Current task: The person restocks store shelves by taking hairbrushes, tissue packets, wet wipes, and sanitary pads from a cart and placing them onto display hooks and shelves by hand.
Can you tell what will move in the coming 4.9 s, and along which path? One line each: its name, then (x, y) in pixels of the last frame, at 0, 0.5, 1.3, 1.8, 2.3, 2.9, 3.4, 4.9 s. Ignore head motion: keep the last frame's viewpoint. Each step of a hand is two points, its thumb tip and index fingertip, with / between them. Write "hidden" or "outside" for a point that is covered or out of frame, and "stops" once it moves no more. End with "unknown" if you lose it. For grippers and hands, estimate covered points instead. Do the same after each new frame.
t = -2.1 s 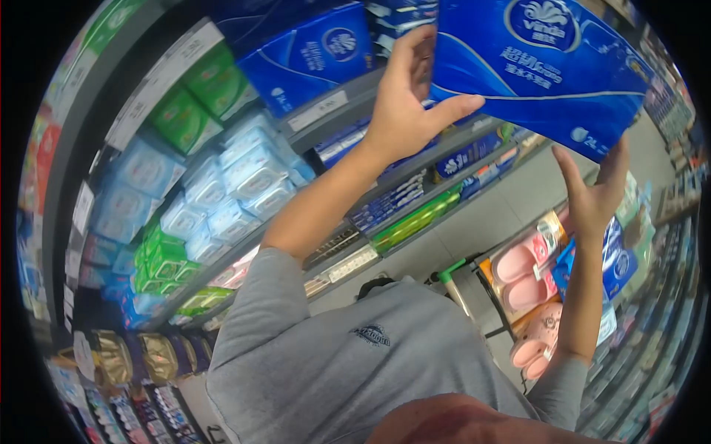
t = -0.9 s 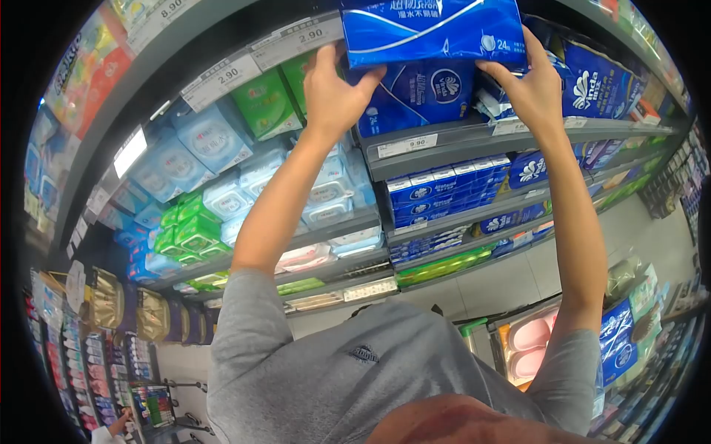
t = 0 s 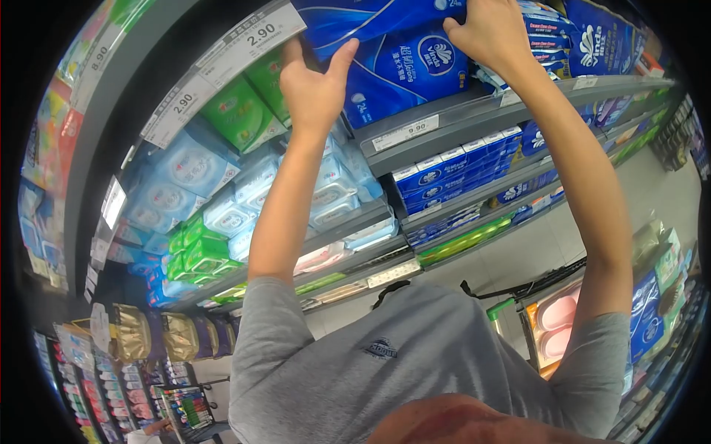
dark blue Vinda tissue multipack: (378, 16) (359, 3) outside outside stops
wooden hairbrush with blue tag: hidden hidden (680, 327) (679, 317) (679, 310) (679, 322) (628, 346) (305, 410)
left hand: (356, 45)/(309, 23) (353, 45)/(294, 24) (383, 41)/(323, 14) (566, 135)/(563, 90) (647, 317)/(660, 312) (644, 337)/(645, 321) (621, 354)/(629, 332) (321, 435)/(304, 411)
right hand: (455, 16)/outside (457, 11)/outside (514, 112)/(521, 88) (673, 310)/(676, 305) (672, 309)/(678, 316) (670, 316)/(671, 318) (614, 365)/(626, 355) (256, 379)/(255, 377)

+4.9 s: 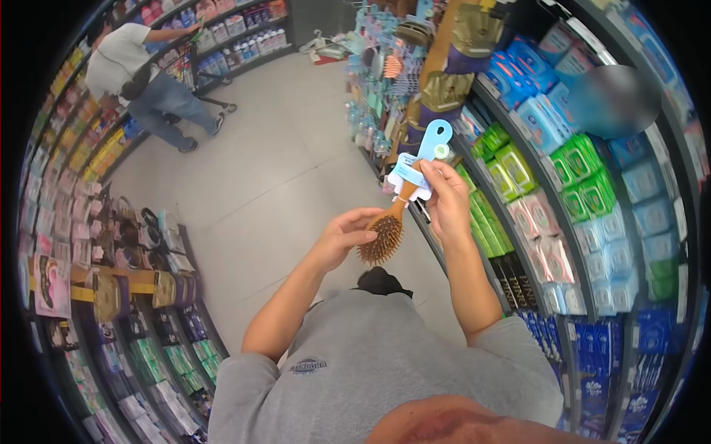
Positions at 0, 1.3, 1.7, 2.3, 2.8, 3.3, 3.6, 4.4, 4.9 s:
wooden hairbrush with blue tag: (397, 211) (374, 13) outside outside outside outside outside hidden hidden
left hand: (375, 234)/(385, 211) (357, 31)/(372, 23) outside outside outside (366, 32)/(372, 23) (293, 132)/(294, 131) (395, 197)/(393, 199) (385, 211)/(382, 209)
right hand: (431, 163)/(421, 161) outside outside outside outside outside (350, 155)/(353, 161) (356, 301)/(355, 304) (300, 324)/(296, 323)

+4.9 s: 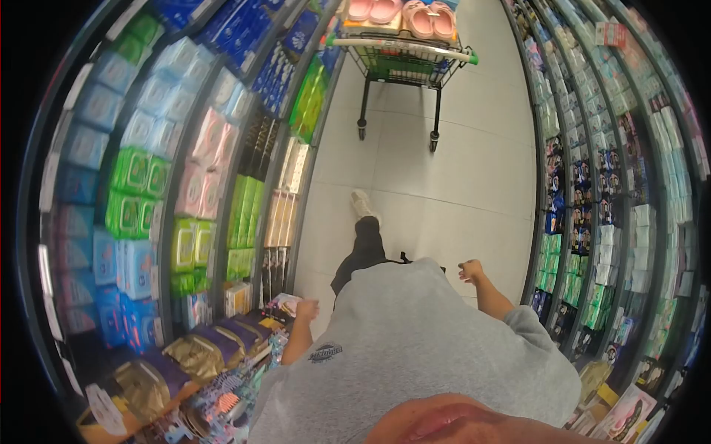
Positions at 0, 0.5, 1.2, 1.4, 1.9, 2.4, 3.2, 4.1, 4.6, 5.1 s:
pale blue wet wipes pack: outside outside outside outside outside outside outside (215, 96) (158, 113) (141, 118)
left hand: (318, 299)/(318, 302) (331, 181)/(333, 186) (336, 156)/(337, 161) (339, 78)/(332, 75) outside outside outside (211, 99)/(184, 99) (160, 116)/(139, 124) (143, 124)/(124, 127)
right hand: (458, 264)/(459, 266) (463, 190)/(464, 193) (489, 121)/(488, 125) (495, 68)/(494, 72) outside outside outside (221, 80)/(205, 81) (166, 101)/(147, 96) (150, 107)/(133, 102)

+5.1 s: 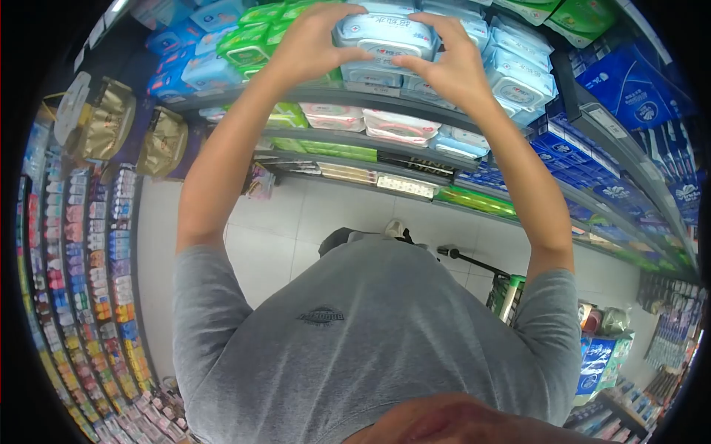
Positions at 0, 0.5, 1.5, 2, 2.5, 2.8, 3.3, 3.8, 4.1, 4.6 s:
bright blue Vinda wet wipes pack: (583, 357) (583, 357) (583, 357) (583, 357) (583, 357) (583, 357) (583, 357) (583, 357) (565, 367) (564, 364)
left hand: (362, 55)/(359, 13) (352, 49)/(349, 12) (342, 50)/(339, 19) (344, 67)/(341, 49) (295, 232)/(293, 227) (286, 222)/(281, 224) (425, 229)/(427, 227) (566, 350)/(570, 343) (580, 356)/(587, 334) (580, 358)/(577, 350)
right hand: (398, 59)/(412, 17) (383, 54)/(397, 18) (386, 67)/(418, 47) (378, 60)/(417, 39) (398, 294)/(402, 300) (398, 319)/(399, 325) (473, 302)/(479, 298) (554, 391)/(558, 399) (551, 389)/(551, 400) (548, 383)/(553, 393)

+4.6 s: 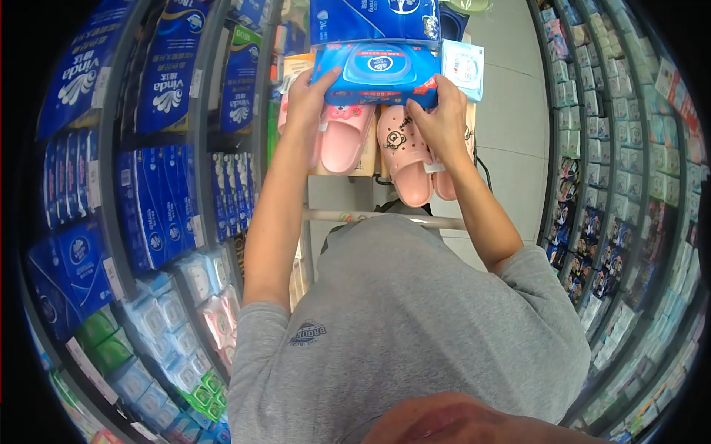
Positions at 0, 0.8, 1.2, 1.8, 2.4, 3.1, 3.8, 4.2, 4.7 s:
bright blue Vinda wet wipes pack: (375, 73) (374, 79) (374, 82) (374, 95) (337, 130) (256, 226) (280, 390) (269, 408) (247, 424)
left hand: (337, 67)/(336, 69) (329, 73)/(322, 74) (328, 75)/(322, 78) (320, 93)/(321, 95) (281, 142)/(283, 141) (229, 267)/(229, 255) (286, 421)/(277, 416) (275, 434)/(269, 427) (252, 443)/(242, 439)
right hand: (412, 103)/(436, 76) (415, 99)/(433, 77) (413, 100)/(433, 77) (415, 111)/(434, 81) (380, 153)/(396, 110) (288, 244)/(271, 211) (272, 392)/(271, 375) (251, 414)/(253, 400) (233, 428)/(223, 417)

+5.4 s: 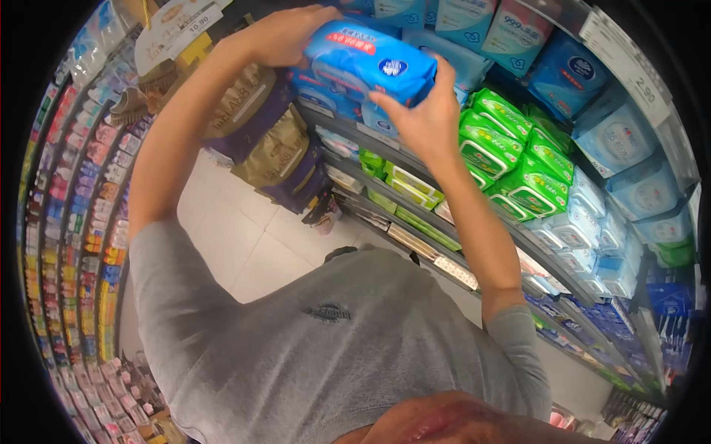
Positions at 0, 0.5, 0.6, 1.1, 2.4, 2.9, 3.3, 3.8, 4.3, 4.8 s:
bright blue Vinda wet wipes pack: (367, 61) (346, 39) (345, 40) (348, 45) (357, 40) (357, 40) hidden hidden hidden hidden
left hand: (306, 53)/(339, 20) (300, 33)/(312, 14) (301, 35)/(312, 17) (309, 24)/(314, 8) (316, 266)/(315, 263) (386, 397)/(386, 394) (388, 392)/(385, 387) outside outside outside
right hand: (375, 96)/(430, 56) (340, 56)/(375, 28) (339, 56)/(374, 28) (355, 62)/(384, 47) (350, 414)/(344, 414) (319, 433)/(317, 431) (330, 443)/(328, 441) outside outside outside

